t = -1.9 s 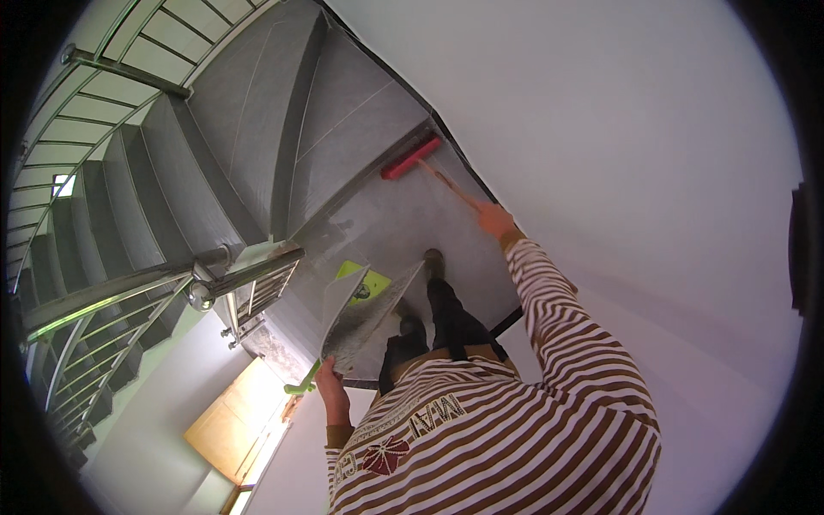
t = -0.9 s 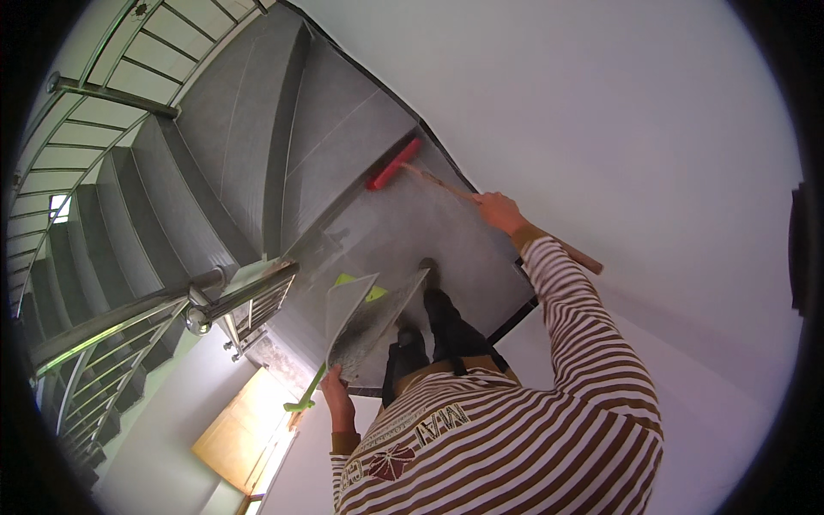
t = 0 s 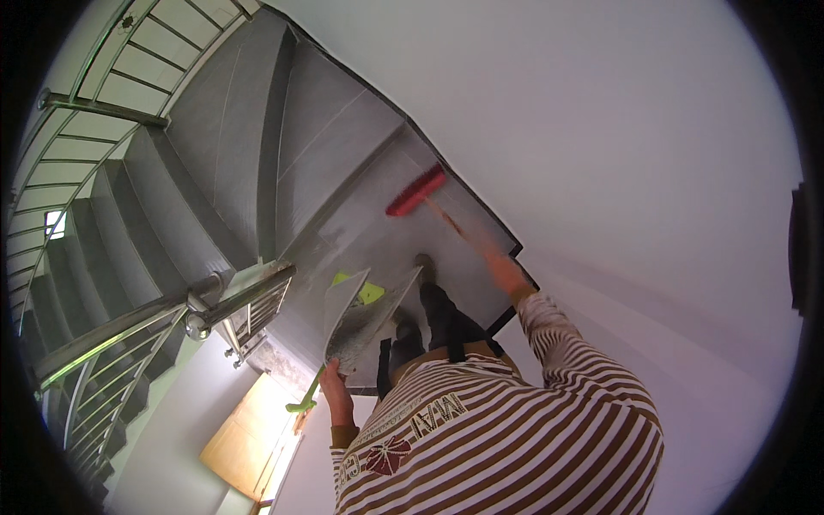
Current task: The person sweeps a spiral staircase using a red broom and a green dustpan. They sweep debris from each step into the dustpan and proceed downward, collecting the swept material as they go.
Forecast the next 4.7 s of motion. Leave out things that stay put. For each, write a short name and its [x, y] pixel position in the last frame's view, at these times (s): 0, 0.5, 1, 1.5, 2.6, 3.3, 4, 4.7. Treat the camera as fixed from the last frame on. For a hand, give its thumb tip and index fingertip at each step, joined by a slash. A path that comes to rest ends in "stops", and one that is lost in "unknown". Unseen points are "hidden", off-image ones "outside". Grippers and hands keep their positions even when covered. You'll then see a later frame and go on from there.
red broom with wooden handle: [442, 215] [447, 237] [484, 283] [493, 277] [487, 297] [472, 319] [486, 294] [485, 304]
green long-handled dustpan: [358, 291] [358, 291] [358, 291] [358, 291] [358, 291] [358, 291] [358, 291] [355, 324]
gray floor mat: [363, 315] [364, 304] [363, 306] [357, 302] [392, 205] stops
left hand: [334, 360]/[339, 371] [335, 352]/[342, 362] [336, 347]/[343, 353] [326, 341]/[333, 340] [316, 324]/[321, 330] [342, 405]/[342, 404] [323, 401]/[310, 401] [303, 389]/[299, 383]
right hand: [490, 262]/[484, 245] [499, 300]/[494, 283] [502, 344]/[501, 327] [499, 337]/[502, 321] [506, 356]/[507, 345] [485, 369]/[485, 363] [505, 354]/[507, 342] [489, 354]/[494, 341]

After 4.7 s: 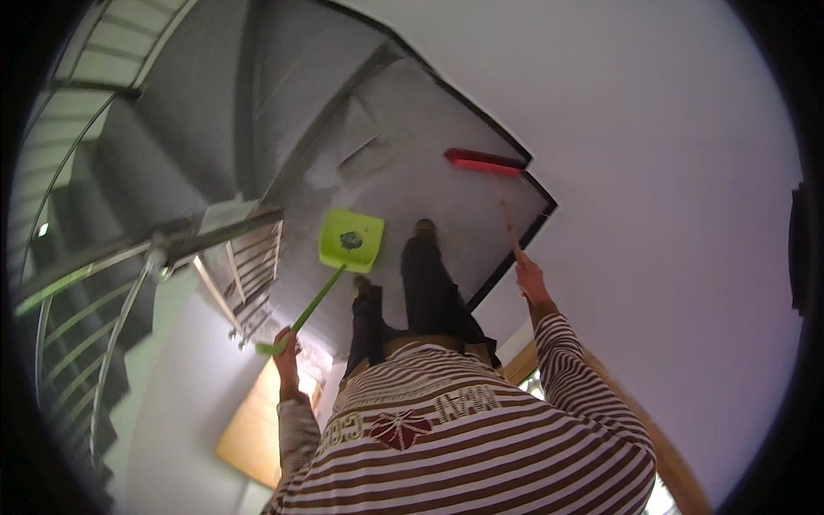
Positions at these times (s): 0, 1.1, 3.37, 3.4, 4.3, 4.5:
red broom with wooden handle: [503, 203] [483, 208] [465, 301] [468, 300] [455, 315] [448, 335]
left hand: [293, 335]/[289, 328] [297, 328]/[297, 332] [289, 316]/[293, 314] stops
right hand: [517, 265]/[521, 249] [478, 264]/[478, 264] [440, 365]/[449, 355] [442, 363]/[451, 352] [431, 364]/[436, 358] [431, 396]/[436, 385]

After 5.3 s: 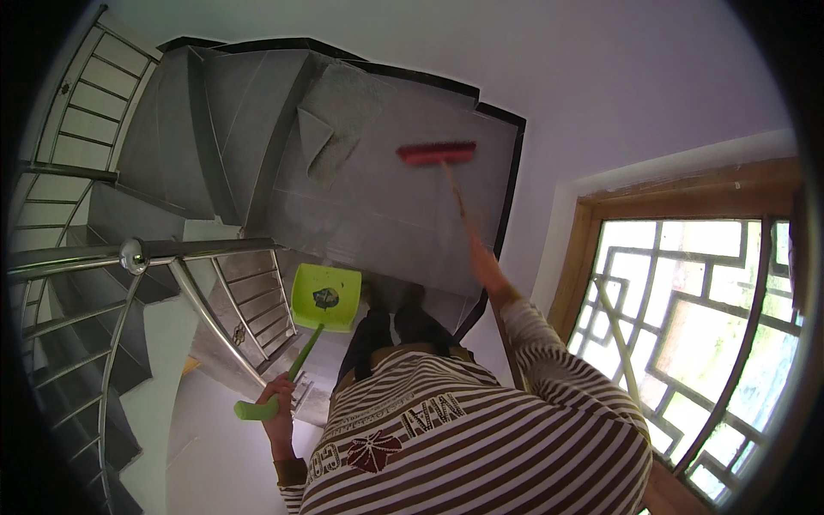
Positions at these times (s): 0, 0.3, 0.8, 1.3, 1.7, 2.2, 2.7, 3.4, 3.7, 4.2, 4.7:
red broom with wooden handle: [456, 192] [439, 235] [445, 143] [473, 226] [467, 170] [487, 168] [499, 161] [440, 261] [437, 176] [405, 233] [371, 255]
green long-handled dustpan: [326, 300] [318, 315] [320, 294] [324, 297] [332, 297] [335, 299] [349, 291] [342, 291] [335, 293] [323, 295] [318, 302]
left hand: [286, 388]/[290, 391] [294, 369]/[294, 367] [293, 364]/[292, 362] [302, 360]/[301, 359] [300, 356]/[301, 355] [307, 363]/[307, 360] [306, 351]/[306, 346] [312, 344]/[311, 340] [315, 346]/[313, 343] [317, 341]/[315, 343] [320, 351]/[318, 351]
right hand: [471, 248]/[470, 227] [480, 310]/[479, 292] [464, 194]/[467, 180] [496, 291]/[494, 283] [491, 236]/[492, 220] [490, 209]/[492, 195] [505, 210]/[504, 200] [478, 335]/[475, 319] [452, 230]/[453, 219] [449, 287]/[442, 262] [452, 321]/[457, 309]

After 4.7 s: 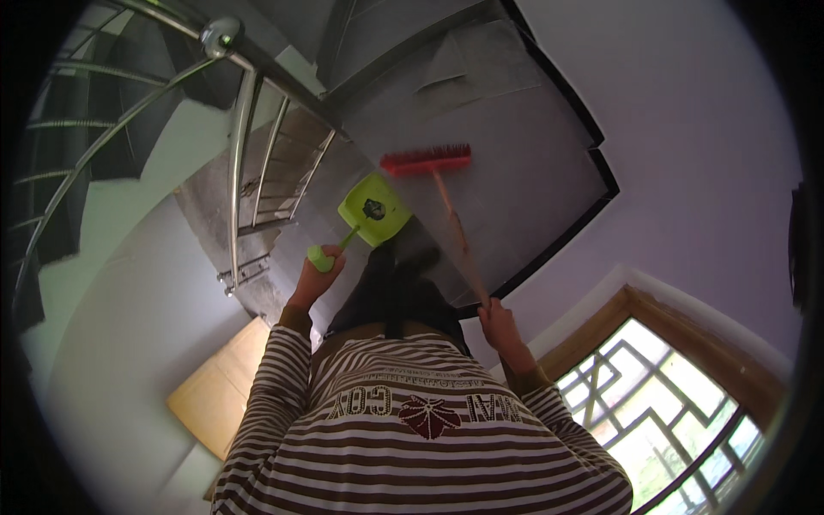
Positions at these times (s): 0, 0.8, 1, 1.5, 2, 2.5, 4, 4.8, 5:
red broom with wooden handle: [448, 203] [469, 216] [458, 209] [384, 172] [404, 244] [481, 178] [381, 290] [499, 192] [496, 228]
green long-handled dustpan: [373, 211] [360, 211] [346, 213] [329, 213] [337, 216] [346, 219] [369, 250] [383, 253] [384, 257]
left hand: [341, 259]/[339, 258] [322, 255]/[320, 254] [311, 248]/[311, 247] [304, 250]/[304, 246] [308, 245]/[308, 242] [316, 251]/[316, 248] [325, 274]/[326, 270] [329, 279]/[328, 276] [333, 283]/[333, 280]
right hand: [479, 310]/[489, 302] [499, 303]/[507, 290] [492, 290]/[497, 273] [432, 235]/[432, 219] [422, 337]/[429, 321] [488, 232]/[495, 226] [387, 367]/[395, 353] [493, 232]/[499, 219] [488, 280]/[497, 268]

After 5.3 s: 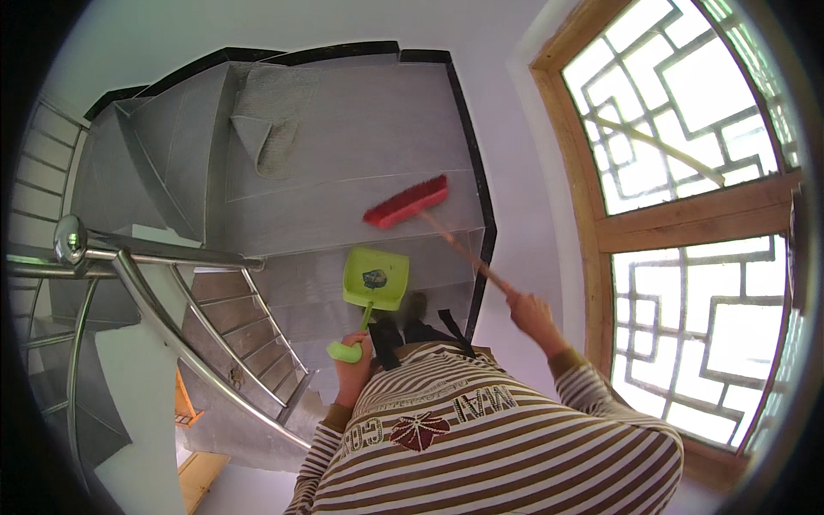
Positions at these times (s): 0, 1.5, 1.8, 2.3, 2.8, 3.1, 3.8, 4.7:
red broom with wooden handle: [449, 238] [454, 299] [442, 190] [475, 175] [492, 298] [491, 256] [485, 287] [490, 290]
green long-handled dustpan: [376, 281] [405, 278] [417, 276] [451, 271] [470, 272] [468, 273] stops
left hand: [368, 341]/[365, 340] [378, 332]/[377, 330] [387, 332]/[385, 331] [422, 321]/[420, 321] [438, 303]/[438, 304] [436, 303]/[434, 303] [441, 304]/[439, 304] [435, 306]/[433, 307]
right hand: [514, 302]/[504, 282] [535, 359]/[526, 340] [503, 261]/[498, 245] [500, 227]/[501, 219] [535, 380]/[536, 360] [538, 350]/[537, 330] [546, 368]/[544, 351] [547, 368]/[544, 351]

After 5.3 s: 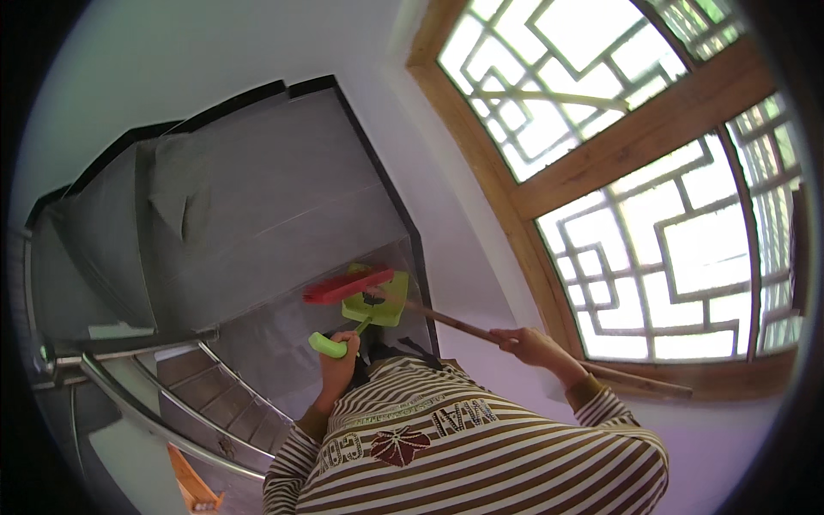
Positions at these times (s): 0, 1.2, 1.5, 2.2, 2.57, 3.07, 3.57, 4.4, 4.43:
red broom with wooden handle: [415, 308] [292, 325] [254, 346] [276, 368] [266, 362] [277, 369] [257, 361] [263, 347] [264, 349]
green long-handled dustpan: [376, 300] [276, 362] [260, 393] [304, 446] [310, 431] [296, 445] [299, 450] [295, 438] [295, 438]
left hand: [356, 338]/[355, 340] [306, 401]/[306, 402] [313, 433]/[310, 433] [349, 478]/[349, 477] [335, 468]/[337, 467] [332, 472]/[334, 472] [336, 474]/[337, 474] [329, 468]/[331, 468] [330, 468]/[331, 468]
right hand: [502, 346]/[495, 331] [423, 336]/[414, 323] [365, 323]/[347, 311] [344, 317]/[326, 318] [312, 321]/[296, 323] [316, 333]/[306, 329] [294, 309]/[282, 311] [302, 299]/[294, 298] [306, 301]/[298, 299]

